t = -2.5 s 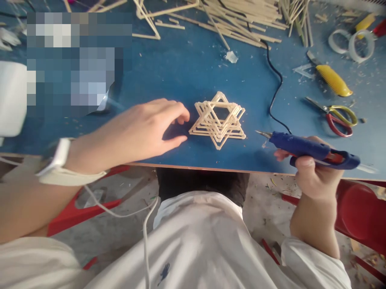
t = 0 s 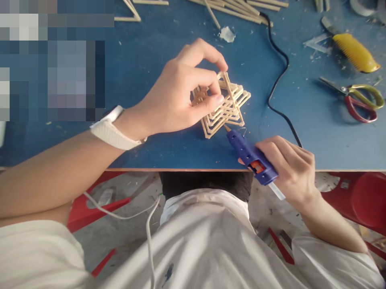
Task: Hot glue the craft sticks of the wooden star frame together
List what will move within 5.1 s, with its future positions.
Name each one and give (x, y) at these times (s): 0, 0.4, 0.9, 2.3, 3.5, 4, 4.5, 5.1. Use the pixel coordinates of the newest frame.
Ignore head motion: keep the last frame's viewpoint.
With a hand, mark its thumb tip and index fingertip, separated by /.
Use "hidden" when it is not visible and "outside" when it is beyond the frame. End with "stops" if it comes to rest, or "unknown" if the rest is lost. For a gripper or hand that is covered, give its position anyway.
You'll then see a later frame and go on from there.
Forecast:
blue hot glue gun: (252, 157) (249, 157) (247, 156) (246, 155) (246, 156) (247, 157) (248, 157) (288, 149)
right hand: (249, 153)/(255, 154) (254, 151)/(254, 158) (256, 150)/(254, 160) (256, 149)/(256, 162) (254, 151)/(255, 163) (254, 152)/(252, 159) (254, 154)/(252, 156) unknown

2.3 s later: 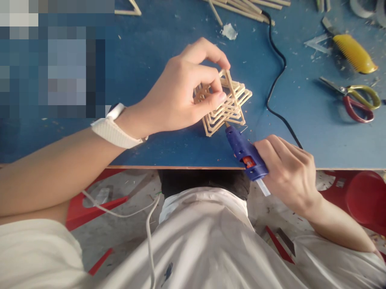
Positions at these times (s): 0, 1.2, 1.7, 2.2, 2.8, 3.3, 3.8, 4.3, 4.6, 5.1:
wooden stick star frame: (221, 102) (221, 102) (222, 102) (221, 103) (220, 102) (213, 98) (209, 95) stops
blue hot glue gun: (247, 153) (247, 155) (248, 155) (249, 155) (289, 147) (348, 135) (287, 152) (243, 147) (241, 146) (239, 145)
left hand: (220, 95)/(217, 102) (220, 95)/(216, 101) (221, 95)/(216, 102) (219, 97)/(215, 104) (218, 95)/(216, 101) (213, 99)/(205, 98) (210, 108)/(201, 101) (210, 104)/(200, 102) stops

